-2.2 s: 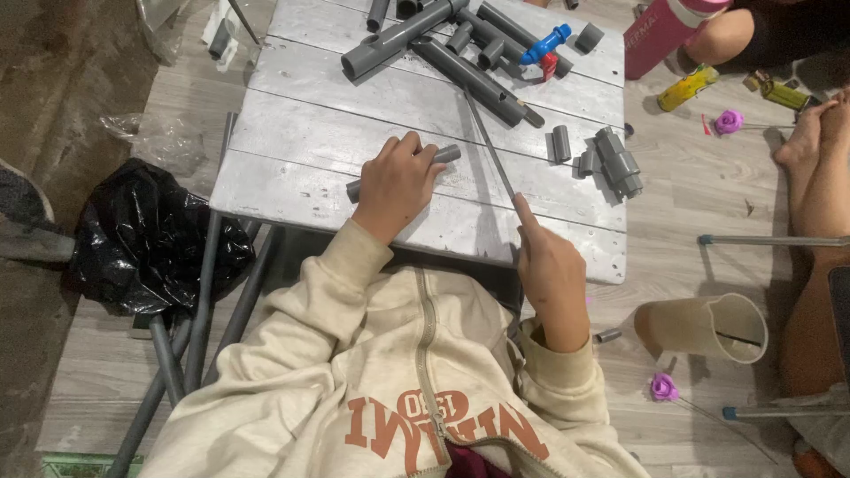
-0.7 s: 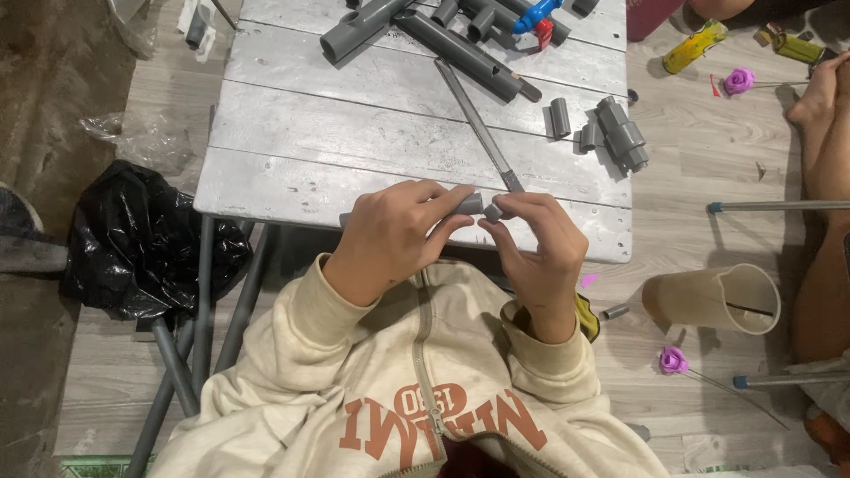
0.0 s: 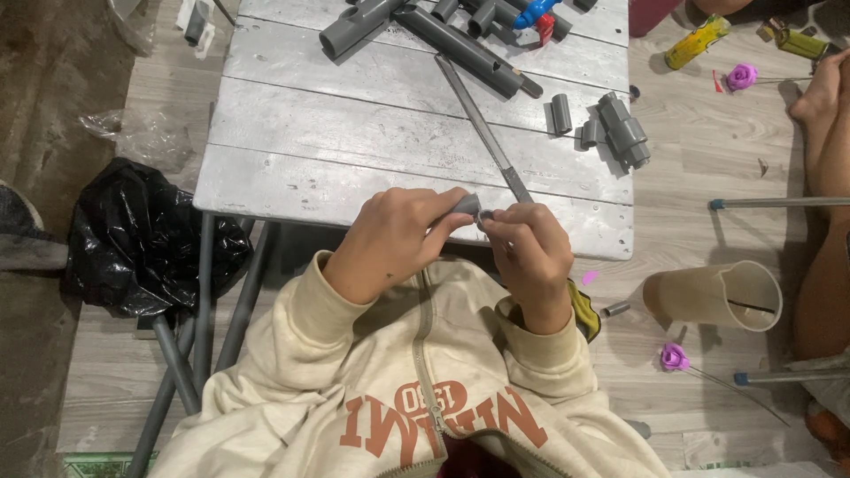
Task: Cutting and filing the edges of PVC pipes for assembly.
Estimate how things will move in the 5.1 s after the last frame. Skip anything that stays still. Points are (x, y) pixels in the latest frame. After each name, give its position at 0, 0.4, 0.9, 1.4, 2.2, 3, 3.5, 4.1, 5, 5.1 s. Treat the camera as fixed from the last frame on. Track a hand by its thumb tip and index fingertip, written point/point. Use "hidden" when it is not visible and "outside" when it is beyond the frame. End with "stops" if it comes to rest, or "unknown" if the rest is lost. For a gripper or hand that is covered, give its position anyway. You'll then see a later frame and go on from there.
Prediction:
small gray PVC ring: (486, 218) (484, 229) (491, 212) (506, 217) (511, 230) (510, 232) (513, 221) (505, 229) (497, 225) (502, 232)
left hand: (467, 218)/(462, 200) (460, 226)/(463, 218) (466, 213)/(468, 190) (474, 222)/(487, 185) (481, 228)/(485, 206) (479, 240)/(495, 207) (474, 231)/(500, 208) (469, 238)/(474, 208) (475, 245)/(469, 214) (478, 254)/(478, 218)
right hand: (486, 217)/(494, 224) (484, 228)/(495, 234) (474, 231)/(503, 214) (489, 219)/(519, 202) (499, 233)/(531, 208) (502, 237)/(500, 217) (515, 228)/(494, 218) (485, 237)/(502, 215) (545, 233)/(499, 205) (524, 234)/(489, 220)

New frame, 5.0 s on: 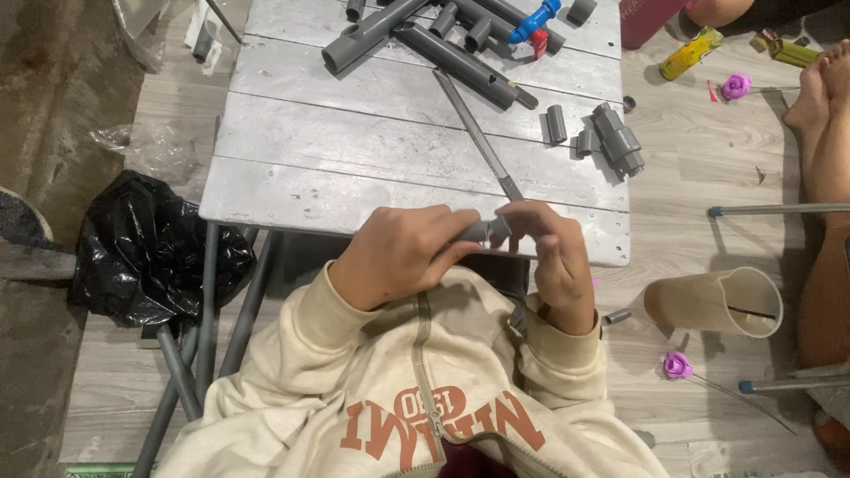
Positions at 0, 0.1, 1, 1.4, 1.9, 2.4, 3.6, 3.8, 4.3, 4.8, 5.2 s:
short gray PVC pipe: (429, 231) (424, 235) (437, 244) (436, 240) (435, 237) (437, 240) (444, 241) (442, 238) stops
left hand: (477, 251)/(471, 221) (480, 260)/(480, 224) (476, 236)/(463, 256) (485, 250)/(474, 232) (483, 244)/(474, 234) (476, 237)/(473, 236) (481, 233)/(472, 251) (486, 243)/(482, 231) (483, 228)/(479, 237) (478, 225)/(479, 225) (477, 235)/(474, 229)
right hand: (546, 239)/(500, 212) (525, 240)/(491, 227) (509, 231)/(507, 223) (549, 234)/(517, 197) (506, 244)/(510, 220) (499, 236)/(506, 227) (503, 235)/(513, 227) (540, 228)/(527, 195) (500, 232)/(512, 221) (515, 228)/(536, 185) (497, 230)/(498, 207)

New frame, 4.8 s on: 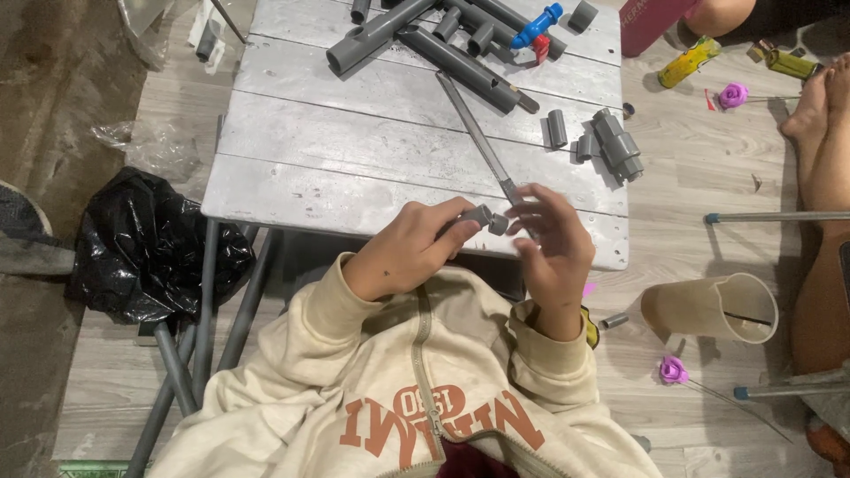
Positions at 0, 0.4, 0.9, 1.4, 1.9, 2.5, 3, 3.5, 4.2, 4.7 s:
short gray PVC pipe: (442, 232) (440, 234) (418, 209) (376, 125) stops
small gray PVC ring: (498, 224) (500, 225) (526, 225) (517, 221) (483, 227) (449, 214) (447, 208) (442, 202) (434, 194) (428, 188)
dark flat nail file: (526, 102) (526, 102) (526, 102) (526, 102) (526, 102) (526, 102) (531, 104) (548, 91) (506, 114) (499, 138)
left hand: (477, 226)/(478, 226) (476, 236)/(473, 230) (451, 198)/(447, 203) (454, 173)/(459, 150) (479, 230)/(489, 221) (464, 226)/(463, 215) (456, 220)/(460, 202) (449, 209)/(457, 195) (444, 200)/(448, 193) (431, 182)/(443, 187)
right hand: (514, 229)/(534, 186) (496, 231)/(497, 208) (509, 228)/(530, 223) (508, 225)/(527, 212) (472, 238)/(486, 216) (512, 209)/(515, 207) (528, 115)/(527, 99) (565, 97)/(571, 91) (519, 173)/(532, 163) (504, 177)/(484, 168)

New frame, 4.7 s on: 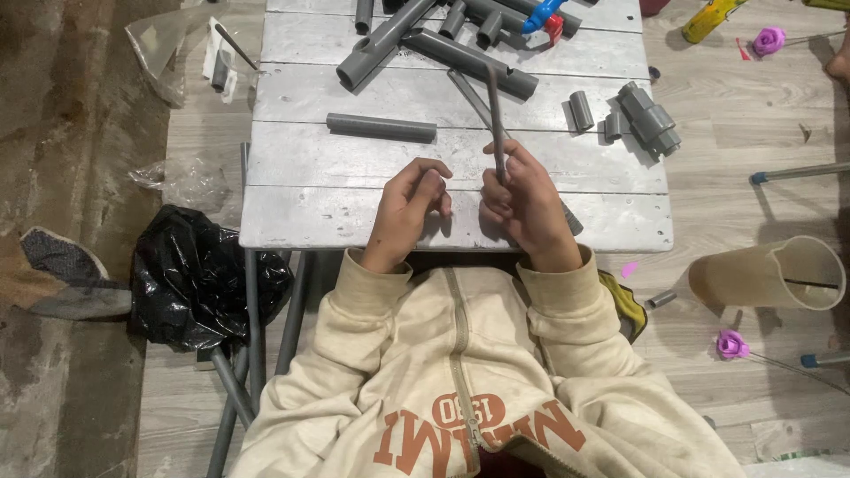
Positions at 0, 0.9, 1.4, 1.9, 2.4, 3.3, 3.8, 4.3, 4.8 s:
small gray PVC ring: (434, 182) (331, 178) (481, 267) (609, 282) (622, 276) (608, 267) (608, 263) (601, 253) (591, 247)
dark flat nail file: (497, 125) (551, 118) (546, 262) (702, 269) (710, 267) (679, 260) (672, 258) (652, 247) (636, 235)
left hand: (436, 176)/(450, 179) (317, 188)/(347, 169) (497, 280)/(506, 258) (548, 291)/(546, 236) (456, 208)/(426, 153) (410, 204)/(383, 154) (281, 159)/(244, 120) (128, 115)/(109, 119) (101, 96)/(105, 121)
right hand: (512, 162)/(490, 154) (549, 159)/(526, 161) (493, 294)/(492, 262) (592, 300)/(603, 269) (618, 286)/(619, 268) (605, 278)/(601, 261) (607, 273)/(602, 259) (595, 257)/(590, 255) (588, 255)/(579, 247)

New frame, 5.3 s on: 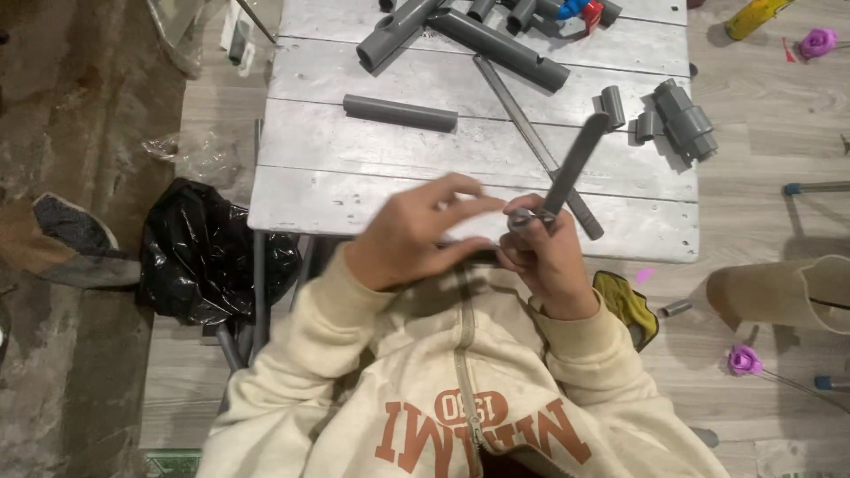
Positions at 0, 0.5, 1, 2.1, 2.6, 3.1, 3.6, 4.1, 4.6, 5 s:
small gray PVC ring: (521, 218) (491, 201) (480, 176) (473, 187) (468, 181) (452, 173) (461, 186) (454, 192) stops
hacksaw blade with gray handle: (538, 146) (538, 146) (538, 146) (538, 146) (538, 146) (538, 146) (532, 152) (548, 173) (478, 202) (487, 212)
dark flat nail file: (575, 165) (560, 159) (499, 146) (472, 165) (470, 165) (478, 131) (467, 155) stops
left hand: (490, 244)/(502, 201) (497, 212)/(504, 182) (476, 190)/(483, 165) (475, 189)/(483, 178) (472, 185)/(481, 166) (458, 181)/(464, 161) (470, 199)/(468, 176) (461, 201)/(458, 183) (459, 198)/(453, 181) (458, 197)/(452, 178)
right hand: (538, 223)/(510, 215) (531, 200)/(507, 192) (515, 189)/(511, 141) (492, 202)/(482, 163) (491, 204)/(481, 165) (489, 173)/(487, 126) (553, 193)/(556, 161) (566, 216)/(563, 190) (501, 261)/(501, 228) (504, 271)/(506, 234)

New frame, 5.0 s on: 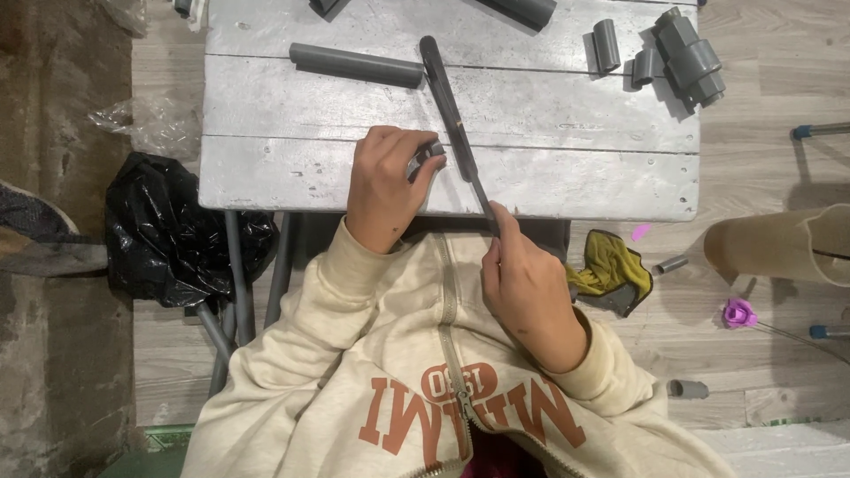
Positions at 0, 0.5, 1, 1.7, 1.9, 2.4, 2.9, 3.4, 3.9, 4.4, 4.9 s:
hacksaw blade with gray handle: (474, 178) (461, 186) (462, 188) (463, 190) (459, 175) (456, 162) (457, 152) (458, 149) (455, 138) (454, 134) (449, 129)
right hand: (493, 244)/(495, 202) (479, 254)/(478, 206) (480, 257)/(482, 207) (482, 263)/(482, 207) (479, 252)/(480, 196) (482, 254)/(480, 188) (482, 248)/(481, 184) (482, 245)/(481, 180) (478, 237)/(477, 171) stops

